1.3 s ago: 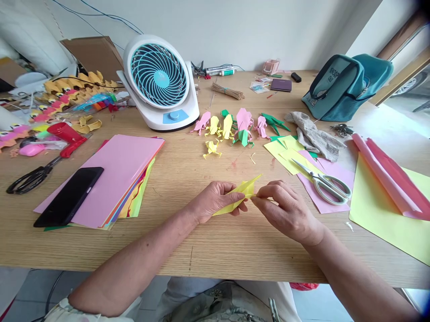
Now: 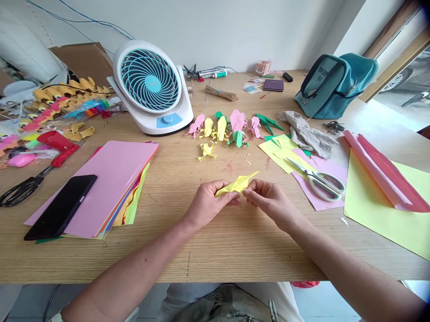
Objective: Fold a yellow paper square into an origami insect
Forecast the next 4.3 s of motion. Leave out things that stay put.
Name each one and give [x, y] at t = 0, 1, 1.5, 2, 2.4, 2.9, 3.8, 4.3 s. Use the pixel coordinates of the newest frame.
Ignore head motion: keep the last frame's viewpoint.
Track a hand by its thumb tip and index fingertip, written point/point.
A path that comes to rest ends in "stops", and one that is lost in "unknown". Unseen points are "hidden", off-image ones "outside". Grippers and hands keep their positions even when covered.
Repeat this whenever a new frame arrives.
yellow folded origami paper: [239, 185] [234, 188] [235, 186] [235, 189] [232, 186] [231, 192] stops
left hand: [243, 193]/[240, 194] [243, 193]/[238, 196] [243, 192]/[235, 197] [245, 195]/[237, 198] [240, 190]/[236, 190] [240, 190]/[234, 193] stops
right hand: [241, 191]/[249, 199] [243, 191]/[245, 195] [240, 193]/[242, 194] [239, 193]/[245, 194] [232, 200]/[237, 198] [231, 201]/[236, 201] [229, 200]/[237, 207] [229, 202]/[235, 207]

